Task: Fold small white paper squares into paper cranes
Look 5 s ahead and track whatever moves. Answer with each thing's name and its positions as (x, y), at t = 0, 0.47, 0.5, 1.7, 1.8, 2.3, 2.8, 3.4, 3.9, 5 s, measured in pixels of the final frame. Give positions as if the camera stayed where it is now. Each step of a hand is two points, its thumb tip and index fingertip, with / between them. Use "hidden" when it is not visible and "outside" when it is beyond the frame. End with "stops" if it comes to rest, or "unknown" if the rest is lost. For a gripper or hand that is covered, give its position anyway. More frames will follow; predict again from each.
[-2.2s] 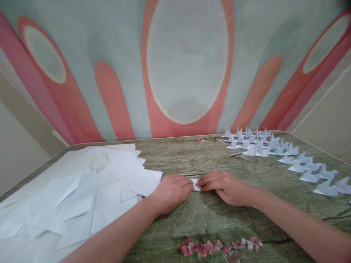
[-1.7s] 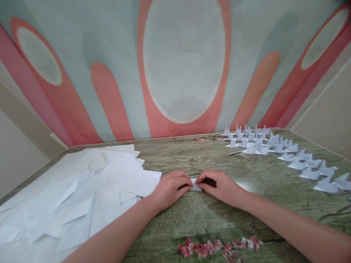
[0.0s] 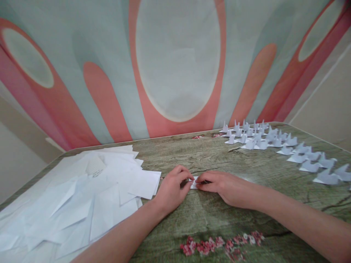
left hand: (191, 182)/(195, 182) (190, 197)/(196, 186) (190, 197)/(196, 186) (190, 198)/(194, 187) (190, 196)/(194, 189) (194, 182)/(195, 183) (193, 184)/(193, 185) (194, 184)/(193, 185) (194, 184)/(193, 185) (194, 181)/(194, 184)
right hand: (208, 191)/(194, 191) (209, 191)/(194, 191) (210, 191)/(194, 191) (213, 193)/(195, 192) (213, 194)/(195, 192) (216, 192)/(198, 194) (207, 185)/(197, 188) (199, 183)/(195, 184) (199, 183)/(196, 183) (222, 187)/(195, 188)

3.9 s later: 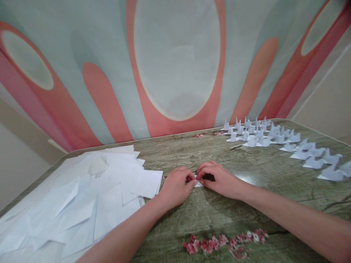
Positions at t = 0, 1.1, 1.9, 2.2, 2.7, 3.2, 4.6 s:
left hand: (196, 182)/(195, 184) (196, 180)/(196, 182) (195, 179)/(192, 179) (192, 179)/(191, 178) (192, 178)/(192, 178) (192, 179)/(186, 180) (198, 194)/(198, 177)
right hand: (201, 181)/(198, 182) (224, 185)/(197, 186) (217, 187)/(199, 189) (215, 188)/(200, 189) (216, 188)/(198, 187) (212, 190)/(199, 188) (211, 193)/(199, 187)

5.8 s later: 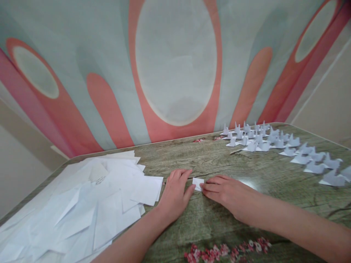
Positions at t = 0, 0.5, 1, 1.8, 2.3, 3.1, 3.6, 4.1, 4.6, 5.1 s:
left hand: (193, 186)/(195, 173) (196, 189)/(195, 184) (195, 188)/(195, 188) (200, 187)/(198, 192) (198, 194)/(202, 193) (199, 196)/(200, 199) (197, 192)/(199, 195) (196, 196)/(202, 196) (197, 201)/(202, 193) (199, 201)/(201, 194)
right hand: (214, 202)/(202, 197) (209, 185)/(202, 184) (202, 187)/(207, 189) (201, 191)/(205, 197) (205, 188)/(208, 192) (207, 192)/(208, 195) (206, 192)/(208, 194) (207, 189)/(207, 193) (207, 189)/(209, 192) (210, 186)/(210, 189)

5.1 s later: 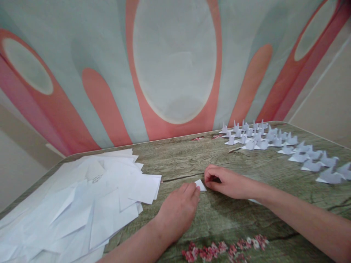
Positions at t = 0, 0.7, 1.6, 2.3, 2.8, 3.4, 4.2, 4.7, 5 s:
left hand: (197, 199)/(200, 192) (196, 200)/(199, 192) (197, 200)/(199, 194) (196, 198)/(199, 194) (196, 202)/(198, 191) (194, 197)/(194, 193) (193, 191)/(198, 192) stops

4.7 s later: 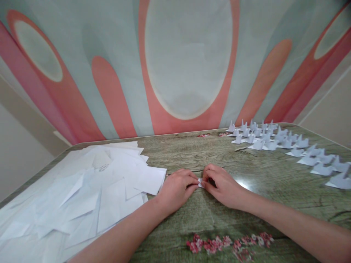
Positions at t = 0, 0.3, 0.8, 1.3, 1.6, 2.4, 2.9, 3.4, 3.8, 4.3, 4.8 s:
left hand: (198, 186)/(203, 187) (199, 185)/(201, 186) (198, 185)/(201, 187) (198, 199)/(203, 187) (203, 201)/(204, 191) (203, 199)/(203, 192) (202, 195)/(201, 193) (202, 196)/(202, 191) (201, 196)/(202, 190) (205, 198)/(204, 187) (202, 195)/(204, 185)
right hand: (203, 182)/(205, 185) (204, 182)/(205, 185) (204, 182)/(206, 184) (205, 182)/(206, 184) (205, 182)/(205, 183) (210, 192)/(208, 191) (209, 192)/(213, 194) (217, 196)/(220, 197) (212, 190)/(210, 189) (210, 192)/(208, 190) (213, 193)/(212, 192)

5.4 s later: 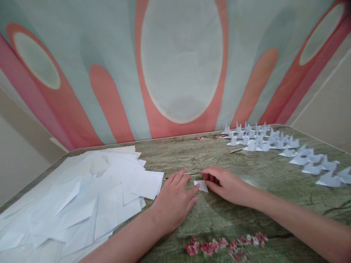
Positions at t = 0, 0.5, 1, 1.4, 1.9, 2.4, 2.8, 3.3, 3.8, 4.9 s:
small folded white paper: (201, 186) (201, 186) (198, 189) (197, 189) (196, 191) (196, 187) (196, 187) (196, 188) (197, 187) (197, 185)
left hand: (197, 199)/(201, 188) (193, 194)/(201, 187) (195, 193)/(201, 183) (195, 193)/(200, 179) (197, 195)/(200, 191) (196, 195)/(195, 193) (194, 190)/(195, 193) (194, 199)/(197, 192) (194, 191)/(196, 192) (201, 212)/(201, 192)
right hand: (209, 181)/(202, 178) (207, 183)/(202, 183) (206, 195)/(201, 198) (204, 194)/(201, 197) (204, 197)/(199, 195) (202, 191)/(199, 192) (201, 187)/(201, 190) (202, 186)/(201, 189) stops

